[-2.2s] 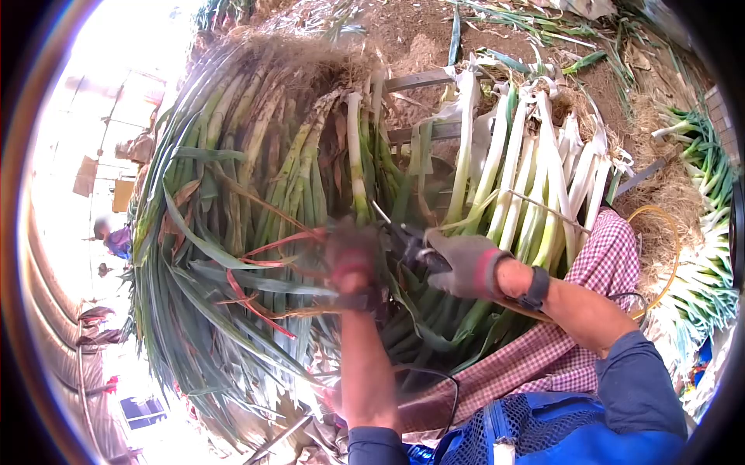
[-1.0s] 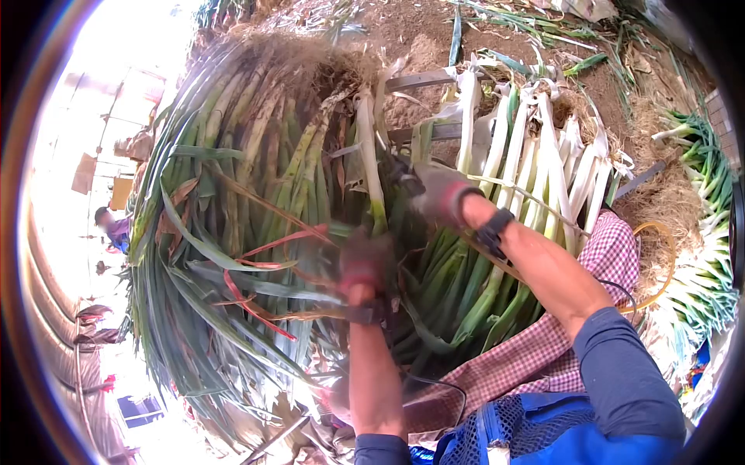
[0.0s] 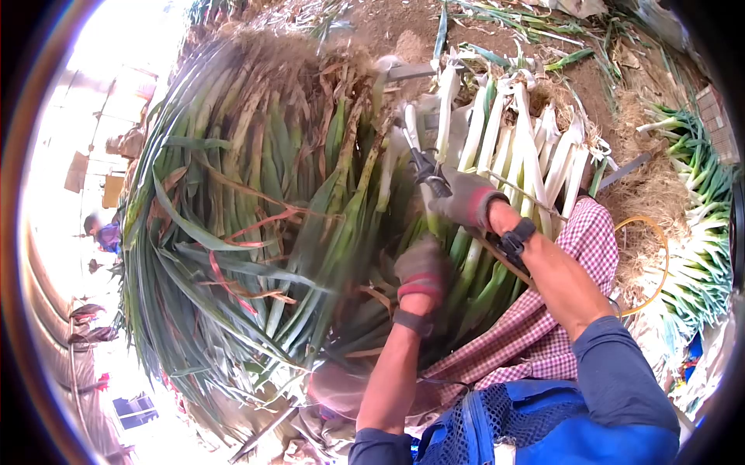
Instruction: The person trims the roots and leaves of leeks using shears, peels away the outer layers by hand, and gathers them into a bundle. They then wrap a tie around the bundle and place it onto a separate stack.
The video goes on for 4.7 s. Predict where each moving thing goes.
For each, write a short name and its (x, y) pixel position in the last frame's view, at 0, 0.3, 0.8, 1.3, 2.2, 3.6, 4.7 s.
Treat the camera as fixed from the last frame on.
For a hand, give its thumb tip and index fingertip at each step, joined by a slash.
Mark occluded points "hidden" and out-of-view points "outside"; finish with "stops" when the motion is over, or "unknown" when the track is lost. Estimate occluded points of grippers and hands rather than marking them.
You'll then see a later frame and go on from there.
black trimming tool with metal tip: (427, 170) (413, 205) (391, 215) (406, 174) (379, 200) (425, 179) (438, 273)
small bunch of white leeks: (428, 203) (413, 191) (413, 191) (413, 191) (413, 191) (407, 191) (402, 207)
left hand: (439, 250)/(430, 246) (420, 245)/(408, 237) (352, 219)/(337, 206) (364, 225)/(346, 213) (370, 234)/(364, 232) (404, 238)/(396, 232) (370, 225)/(357, 206)
right hand: (435, 204)/(445, 180) (431, 244)/(429, 207) (399, 247)/(407, 223) (411, 201)/(422, 190) (391, 242)/(399, 217) (441, 210)/(445, 178) (474, 311)/(468, 265)

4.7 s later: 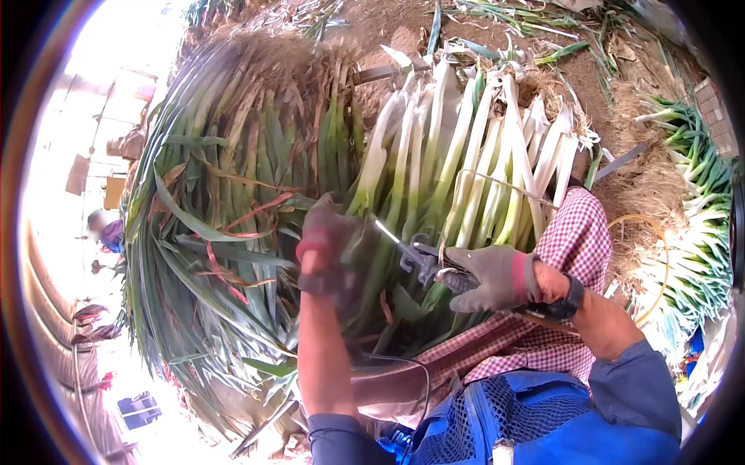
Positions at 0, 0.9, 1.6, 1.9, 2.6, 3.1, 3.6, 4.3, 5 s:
black trimming tool with metal tip: (421, 259) (456, 197) (431, 218) (458, 198) hidden hidden hidden hidden hidden
small bunch of white leeks: (390, 198) (398, 175) (362, 173) (357, 187) (226, 409) (296, 366) (316, 337) (321, 305) (328, 320)
clump of pale green leek peels: hidden hidden hidden (403, 186) (329, 377) (370, 359) (534, 68) outside hidden
left hand: (359, 215)/(347, 197) (418, 193)/(379, 169) (373, 204)/(370, 193) (367, 228)/(363, 208) (289, 460)/(265, 429) (342, 402)/(336, 380) (337, 391)/(326, 383) (337, 361)/(332, 360) (345, 366)/(332, 367)
right hand: (457, 296)/(452, 252) (468, 242)/(473, 207) (458, 266)/(451, 228) (498, 244)/(495, 204) (344, 397)/(273, 154) (309, 247)/(292, 271) (565, 74)/(568, 74) outside (372, 375)/(372, 354)

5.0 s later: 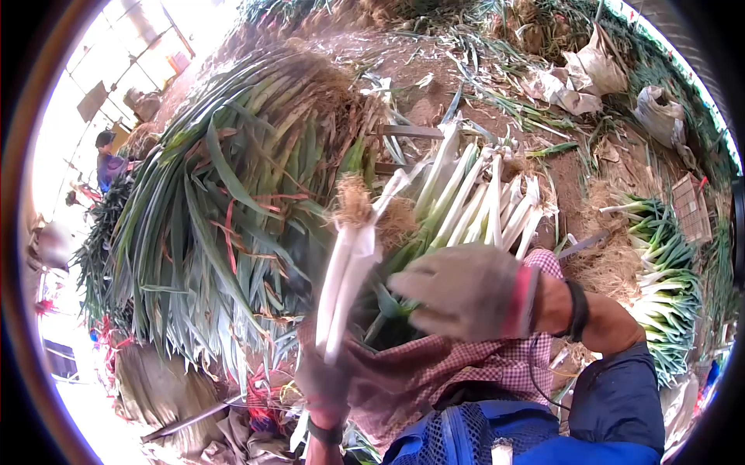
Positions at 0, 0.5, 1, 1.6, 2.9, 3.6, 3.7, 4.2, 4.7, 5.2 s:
small bunch of white leeks: (338, 296) (372, 344) (357, 344) (448, 343) hidden hidden hidden hidden hidden hidden
small bunch of white leeks: (452, 192) (452, 192) (452, 192) (452, 192) (452, 192) (460, 192) (462, 192) (474, 164) (486, 160) (512, 97)
left hand: (338, 347)/(323, 347) (362, 358)/(344, 339) (411, 363)/(410, 345) (371, 344)/(382, 318) (461, 237)/(448, 225) (446, 200)/(436, 195) (446, 203)/(439, 201) (441, 194)/(441, 193) (447, 199)/(442, 189) (502, 153)/(465, 88)
right hand: (412, 301)/(415, 285) (400, 311)/(396, 307) (431, 302)/(423, 277) (501, 306)/(505, 300) (509, 221)/(509, 224) (467, 181)/(466, 188) (469, 179)/(468, 185) (486, 161)/(478, 164) (506, 152)/(491, 144) (535, 112)/(500, 95)

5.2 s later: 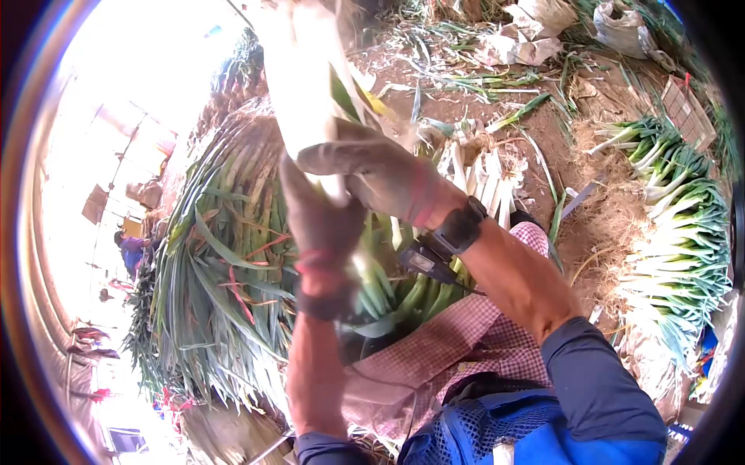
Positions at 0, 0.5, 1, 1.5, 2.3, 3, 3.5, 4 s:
small bunch of white leeks: (320, 134) (115, 142) (236, 244) (266, 311) (304, 300) (294, 279) (313, 382) (327, 388)
clump of yellow-green leek peels: hidden (303, 76) (373, 264) (486, 142) (355, 97) hidden hidden hidden
left hand: (360, 174)/(298, 142) (151, 198)/(129, 99) (252, 320)/(221, 238) (291, 372)/(258, 327) (333, 351)/(291, 334) (352, 343)/(311, 316) (378, 368)/(361, 351) (409, 393)/(410, 375)
right hand: (308, 153)/(296, 147) outside (277, 183)/(276, 185) (498, 58)/(490, 64) (352, 65)/(356, 52) (313, 323)/(301, 315) (381, 321)/(363, 308) (392, 330)/(373, 317)

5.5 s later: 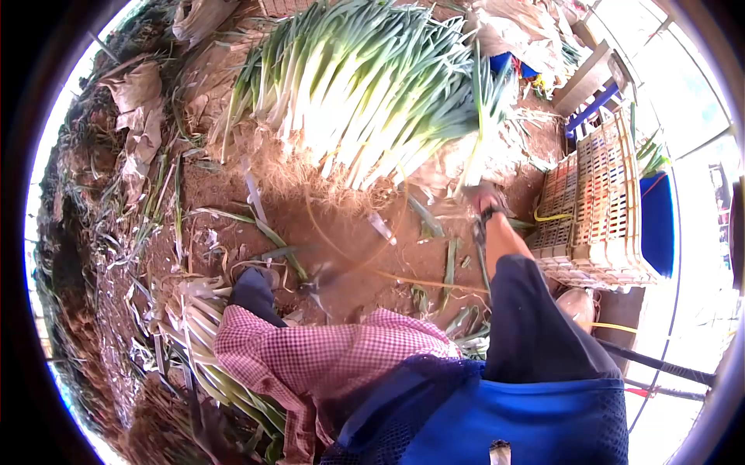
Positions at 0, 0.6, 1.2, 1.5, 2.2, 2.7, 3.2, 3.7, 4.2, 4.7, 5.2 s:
small bunch of white leeks: (480, 134) (433, 178) (433, 178) (433, 178) (433, 178) hidden hidden hidden hidden hidden hidden
small bunch of white leeks: hidden (229, 371) (229, 371) (229, 371) (229, 371) (229, 371) (229, 371) (229, 371) (214, 382) (221, 381) (215, 392)
long loose leek leaf with white sheath: hidden hidden hidden hidden (196, 353) (202, 356) (193, 365) (170, 353) (195, 374) (194, 367) (174, 337)
bent strip of leek skin: hidden hidden (192, 376) (192, 376) (192, 376) (206, 384) (202, 377) hidden hidden hidden hidden
left hand: (205, 396)/(200, 386) (230, 422)/(230, 418) (218, 393)/(209, 397) (239, 388)/(235, 393) (227, 396)/(224, 397) (216, 392)/(215, 394) (208, 385)/(207, 383) (168, 397)/(162, 394) (224, 396)/(225, 391) (233, 397)/(232, 390) (226, 409)/(223, 396)
right hand: (459, 187)/(469, 185) (187, 318)/(192, 312) (217, 360)/(220, 347) (203, 369)/(211, 361) (171, 361)/(179, 358) (187, 369)/(195, 362) (192, 382)/(201, 374) (127, 346)/(125, 337) (219, 388)/(224, 371) (196, 384)/(202, 384) (175, 349)/(177, 342)

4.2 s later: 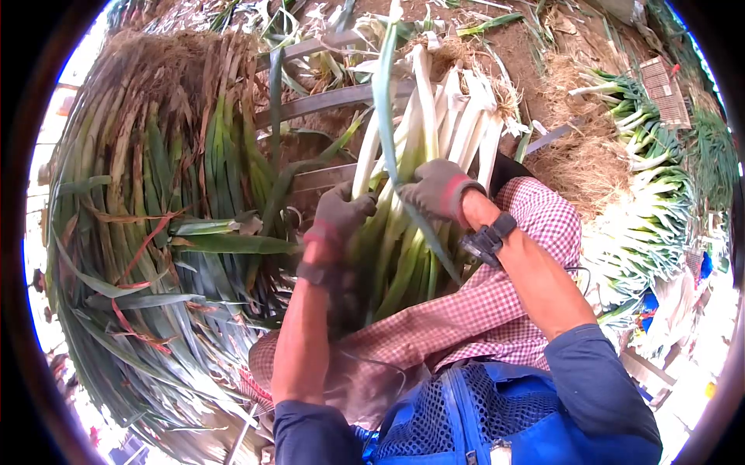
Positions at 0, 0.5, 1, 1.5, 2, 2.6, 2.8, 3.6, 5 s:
small bunch of white leeks: (372, 163) (384, 177) (374, 179) (372, 172) (368, 152) (346, 156) (352, 159) (190, 325) (205, 269)
long loose leek leaf with white sheath: (388, 134) (413, 136) (430, 84) hidden hidden hidden hidden hidden hidden
left hand: (371, 194)/(370, 188) (387, 214)/(387, 203) (382, 224)/(382, 200) (372, 228)/(373, 212) (363, 211)/(359, 191) (369, 177)/(362, 172) (380, 181)/(373, 174) (377, 299)/(217, 264) (289, 346)/(255, 293)
right hand: (396, 190)/(424, 189) (409, 158)/(409, 168) (444, 100)/(449, 101) outside (374, 174)/(375, 168) (474, 154)/(497, 143) (471, 152)/(480, 158) (135, 449)/(111, 320) unknown

